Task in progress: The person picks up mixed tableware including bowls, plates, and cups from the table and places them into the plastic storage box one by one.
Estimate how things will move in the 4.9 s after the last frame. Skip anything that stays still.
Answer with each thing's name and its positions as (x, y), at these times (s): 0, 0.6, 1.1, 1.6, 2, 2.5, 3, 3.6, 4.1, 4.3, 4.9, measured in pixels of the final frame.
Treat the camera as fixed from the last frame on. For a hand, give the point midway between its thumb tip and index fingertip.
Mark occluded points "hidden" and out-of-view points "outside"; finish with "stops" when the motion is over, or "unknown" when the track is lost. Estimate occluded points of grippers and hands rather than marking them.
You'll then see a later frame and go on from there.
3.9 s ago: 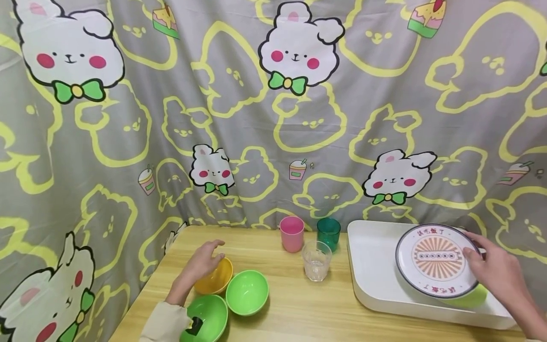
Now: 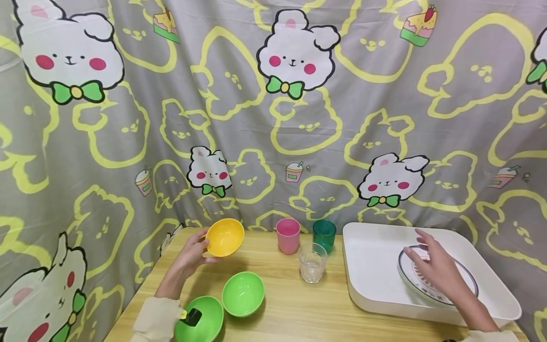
yellow plastic bowl: (225, 237) (232, 238) (245, 239) (259, 242) (273, 248) (287, 256) (299, 259) (324, 254) (350, 253) (359, 252) (373, 251)
left hand: (212, 236) (220, 236) (232, 236) (248, 237) (260, 241) (274, 249) (287, 250) (288, 255) (272, 259) (268, 262) (256, 277)
right hand: (415, 241) (383, 233) (366, 235) (347, 238) (335, 238) (316, 246) (313, 251) (339, 245) (364, 240) (372, 241) (384, 238)

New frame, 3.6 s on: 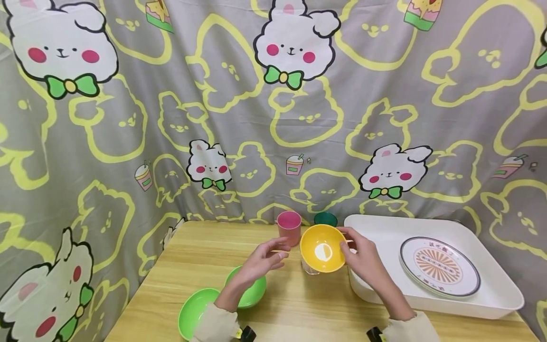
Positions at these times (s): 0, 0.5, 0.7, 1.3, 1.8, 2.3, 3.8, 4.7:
yellow plastic bowl: (324, 248) (350, 246) (359, 246) (374, 244) (372, 236) stops
green plastic bowl: (246, 287) (246, 287) (246, 287) (246, 287) (246, 287) (245, 287) (246, 257) (249, 238)
left hand: (288, 248) (272, 252) (269, 255) (257, 271) (254, 272) (251, 271) (237, 249) (237, 234)
right hand: (339, 238) (364, 234) (373, 234) (386, 231) (388, 229) (386, 233) (381, 228) (370, 229)

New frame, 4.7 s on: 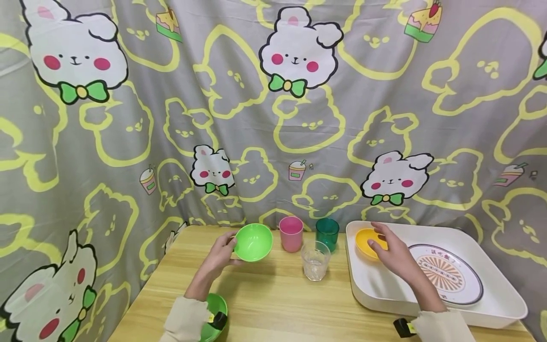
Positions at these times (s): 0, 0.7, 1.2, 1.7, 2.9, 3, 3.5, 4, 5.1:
green plastic bowl: (252, 242) (265, 236) (277, 235) (288, 235) (304, 244) (304, 245) (309, 246) (329, 239) (366, 231)
left hand: (239, 238) (250, 233) (262, 231) (272, 230) (288, 237) (288, 237) (292, 241) (274, 254) (222, 296)
right hand: (372, 234) (362, 231) (355, 228) (344, 227) (321, 238) (321, 239) (325, 238) (346, 228) (381, 220)

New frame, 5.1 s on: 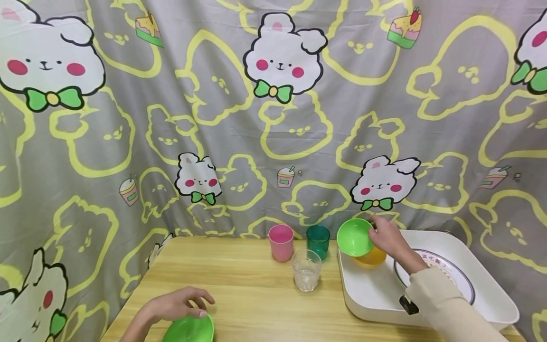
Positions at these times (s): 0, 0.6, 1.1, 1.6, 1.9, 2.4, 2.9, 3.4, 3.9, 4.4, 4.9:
green plastic bowl: (356, 237) (367, 244) (367, 244) (365, 252) stops
green plastic bowl: (189, 332) (190, 328) (198, 321) (207, 302) (212, 283) (214, 264) (216, 254) (225, 246) (237, 246) (250, 247) (268, 246)
left hand: (208, 312) (203, 322) (206, 310) (206, 284) (203, 272) (202, 257) (201, 249) (209, 243) (222, 242) (234, 242) (253, 240)
right hand: (371, 226) (381, 234) (385, 239) (387, 242) (386, 239) (384, 234) (379, 233) (366, 232) (351, 233) (330, 233) (315, 233)

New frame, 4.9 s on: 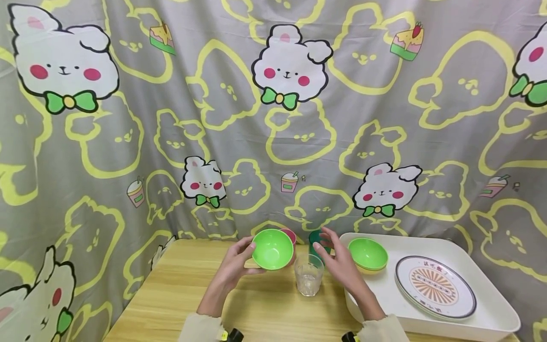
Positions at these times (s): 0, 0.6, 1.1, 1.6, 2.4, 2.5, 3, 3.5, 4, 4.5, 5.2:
green plastic bowl: (272, 249) (291, 250) (304, 249) (328, 245) (362, 241) (363, 242) (366, 247) stops
clear faceted cup: (309, 275) (309, 275) (309, 275) (309, 275) (309, 275) (309, 275) (309, 275) (308, 274) (309, 274) (307, 273) (303, 261)
left hand: (257, 243) (276, 241) (290, 240) (298, 253) (308, 269) (308, 269) (309, 269) (308, 269) (308, 270) (307, 268) (301, 255)
right hand: (318, 236) (307, 240) (319, 239) (345, 233) (381, 231) (382, 233) (387, 242) (387, 243) (393, 234) (389, 234) (379, 237)

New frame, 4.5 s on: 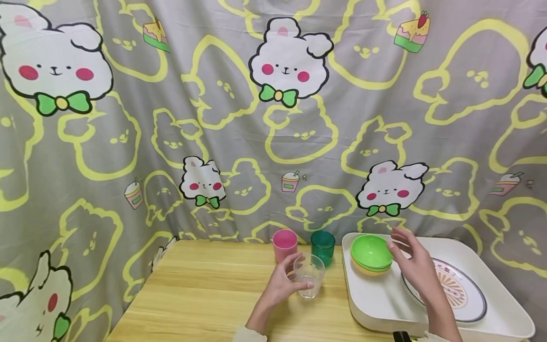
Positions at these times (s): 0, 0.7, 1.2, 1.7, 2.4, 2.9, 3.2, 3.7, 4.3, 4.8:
clear faceted cup: (309, 276) (304, 264) (302, 258) (309, 260) (321, 264) (337, 264) (353, 262) (371, 260) (378, 276) (378, 290)
left hand: (309, 270) (302, 257) (301, 253) (305, 255) (314, 259) (312, 253) (295, 244) (288, 238) stops
right hand: (394, 236) (383, 239) (353, 243) (330, 254) (324, 260) (342, 256) (355, 255) (373, 253) (380, 270) (381, 284)

